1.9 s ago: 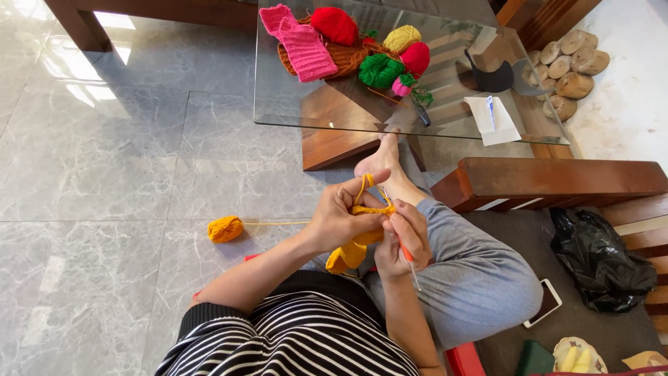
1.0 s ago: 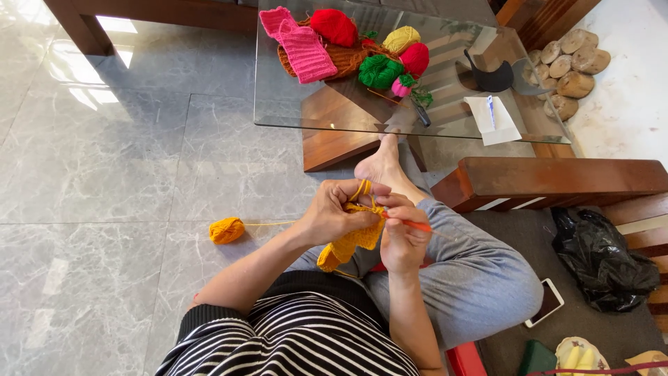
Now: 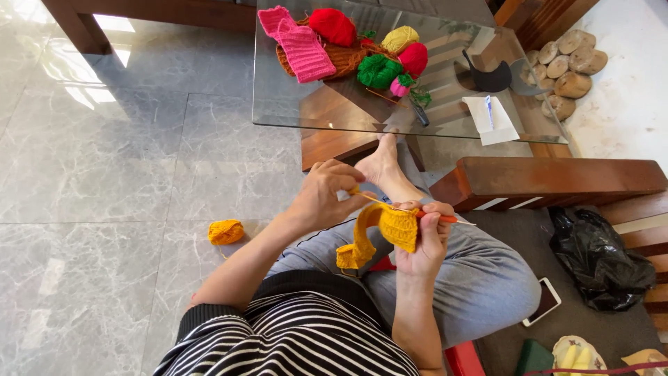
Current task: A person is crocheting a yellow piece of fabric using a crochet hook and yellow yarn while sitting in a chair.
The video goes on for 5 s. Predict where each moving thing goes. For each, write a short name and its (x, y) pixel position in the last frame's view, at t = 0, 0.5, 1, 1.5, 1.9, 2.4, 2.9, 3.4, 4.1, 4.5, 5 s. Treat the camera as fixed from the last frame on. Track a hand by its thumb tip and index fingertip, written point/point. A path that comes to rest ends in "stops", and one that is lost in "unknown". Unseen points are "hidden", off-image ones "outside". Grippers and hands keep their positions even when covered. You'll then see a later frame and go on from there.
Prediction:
orange-handled crochet hook: (438, 217) (441, 224) (444, 228) (424, 242) (414, 251) (391, 255) (417, 251) (395, 263) (435, 256) (432, 258) (428, 245)
yellow crocheted fabric strip: (384, 223) (385, 228) (387, 231) (366, 245) (362, 246) (362, 226) (357, 258) (365, 248) (356, 256) (348, 258) (362, 261)
left hand: (372, 199)/(354, 200) (379, 208)/(354, 207) (340, 182)/(355, 202) (393, 223)/(371, 151) (388, 231)/(385, 171) (378, 223)/(365, 157) (387, 240)/(364, 152) (382, 228)/(362, 157) (383, 249)/(390, 171) (374, 244)/(403, 192) (385, 247)/(401, 186)
right hand: (439, 214)/(432, 209) (436, 222)/(432, 217) (442, 228)/(435, 221) (406, 231)/(405, 226) (390, 237)/(390, 229) (376, 228)/(377, 226) (403, 246)/(398, 235) (381, 231)/(384, 229) (422, 255)/(417, 243) (414, 256)/(409, 247) (413, 244)/(407, 237)

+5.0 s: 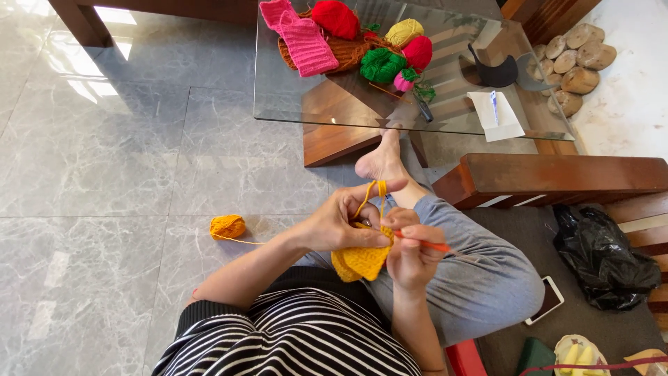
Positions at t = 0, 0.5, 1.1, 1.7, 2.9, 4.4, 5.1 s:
orange-handled crochet hook: (428, 243) (398, 266) (427, 259) (437, 268) (441, 241) (440, 238) (434, 255)
yellow crocheted fabric strip: (361, 259) (366, 251) (359, 257) (337, 262) (371, 254) (358, 251) (350, 254)
left hand: (384, 245)/(402, 184) (385, 225)/(379, 168) (386, 242)/(398, 185) (367, 249)/(402, 214) (389, 248)/(403, 201) (389, 237)/(399, 198) (381, 235)/(384, 228)
right hand: (412, 243)/(407, 236) (381, 234)/(384, 232) (413, 252)/(409, 241) (419, 267)/(414, 258) (431, 238)/(425, 231) (434, 234)/(428, 229) (410, 248)/(407, 243)

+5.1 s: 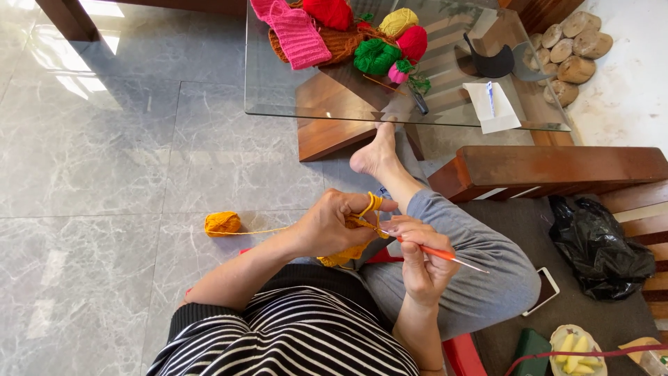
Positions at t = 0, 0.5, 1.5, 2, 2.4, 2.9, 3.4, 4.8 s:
orange-handled crochet hook: (432, 251) (392, 251) (434, 246) (426, 252) (398, 265) (400, 263) (404, 256) (435, 241)
yellow crocheted fabric strip: (347, 251) (362, 213) (362, 252) (365, 253) (367, 252) (364, 230) (366, 228) (357, 262)
left hand: (378, 231)/(381, 224) (380, 213)/(381, 208) (381, 230)/(385, 216) (392, 238)/(392, 177) (385, 230)/(385, 170) (383, 229)/(375, 165) (381, 227)/(373, 163) (384, 246)/(407, 202)
right hand: (408, 244)/(404, 239) (377, 225)/(380, 222) (421, 242)/(418, 238) (409, 243)/(407, 235) (381, 237)/(385, 236) (379, 232)/(386, 230) (380, 229)/(385, 226) (427, 244)/(417, 238)

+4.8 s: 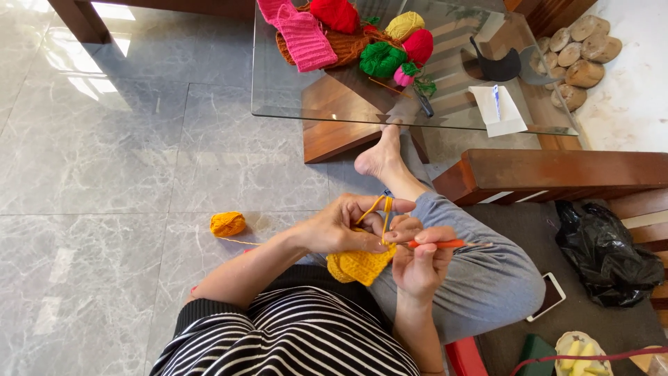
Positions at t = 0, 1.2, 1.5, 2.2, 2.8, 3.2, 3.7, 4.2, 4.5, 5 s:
orange-handled crochet hook: (438, 243) (433, 259) (436, 258) (431, 242) (467, 236) (478, 204) (519, 186) (480, 179) (457, 162) (460, 152)
yellow crocheted fabric strip: (360, 263) (347, 258) (338, 260) (374, 251) (396, 250) (418, 229) (408, 209) (395, 202) (382, 196) (386, 203)
left hand: (387, 248)/(411, 204) (376, 241)/(402, 193) (361, 249)/(400, 222) (397, 233)/(396, 221) (388, 236)/(383, 232) (348, 171)/(372, 152) (362, 214)/(375, 202) (355, 206)/(369, 197) (350, 194)/(348, 182) (347, 233)/(339, 216)
right hand: (430, 247)/(421, 241) (419, 256)/(416, 246) (422, 258)/(417, 252) (418, 237)/(412, 232) (480, 240)/(467, 232) (485, 204)/(472, 194) (526, 184)/(514, 181) (479, 171)/(472, 170) (454, 155)/(450, 157) (462, 148)/(454, 148)

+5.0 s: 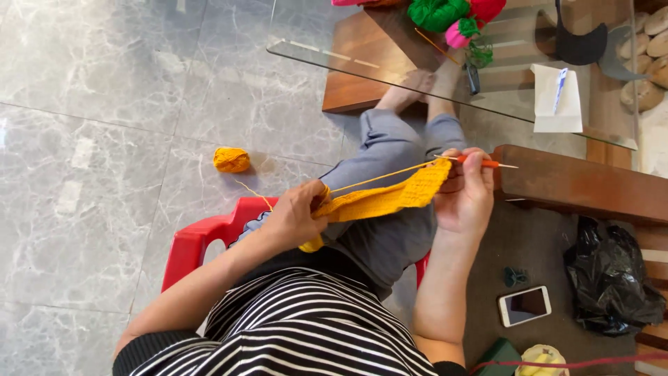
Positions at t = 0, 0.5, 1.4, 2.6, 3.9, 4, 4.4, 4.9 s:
orange-handled crochet hook: (476, 162) (474, 168) (467, 208) (462, 170) (466, 165) (476, 166) (490, 167) (527, 182)
yellow crocheted fabric strip: (376, 202) (383, 197) (358, 247) (356, 178) (400, 188) (392, 184) (400, 180) (408, 170)
left hand: (328, 223)/(322, 203) (330, 191)/(334, 190) (315, 232)/(300, 218) (437, 180)/(417, 169) (400, 191)/(394, 168) (373, 171)/(373, 152) (359, 203)/(349, 168) (332, 142)/(332, 145)
right hand: (480, 158)/(470, 155) (482, 166)/(469, 163) (469, 210)/(455, 207) (459, 163)/(452, 162) (456, 156)/(456, 160) (467, 155)/(466, 159) (486, 159)/(484, 161) (519, 166)/(517, 171)

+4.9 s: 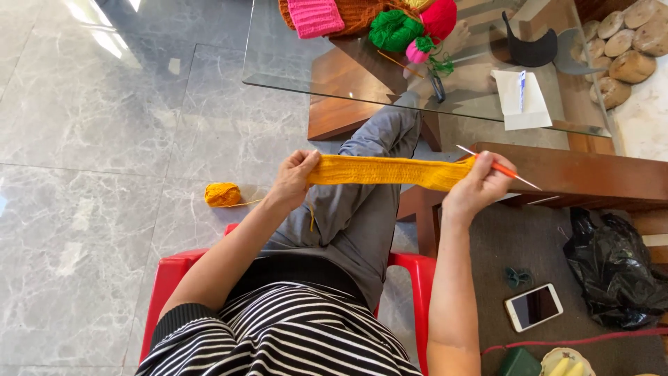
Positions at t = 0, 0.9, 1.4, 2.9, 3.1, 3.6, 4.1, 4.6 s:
orange-handled crochet hook: (499, 167) (516, 173) (481, 168) (455, 169) (453, 167) (452, 163) (481, 154) (472, 167)
yellow crocheted fabric strip: (388, 171) (390, 176) (370, 178) (362, 182) (360, 180) (359, 178) (398, 188) (395, 207)
left hand: (315, 154)/(315, 157) (299, 150)/(305, 148) (287, 157)/(292, 155) (380, 318)/(457, 278) outside outside/(465, 359) (399, 158)/(419, 125) (410, 166)/(414, 179)
right hand: (489, 153)/(488, 158) (506, 157)/(502, 165) (467, 154)/(468, 160) (447, 160)/(445, 162) (444, 158)/(443, 158) (441, 153)/(442, 157) (464, 148)/(462, 151) (457, 168)/(449, 168)

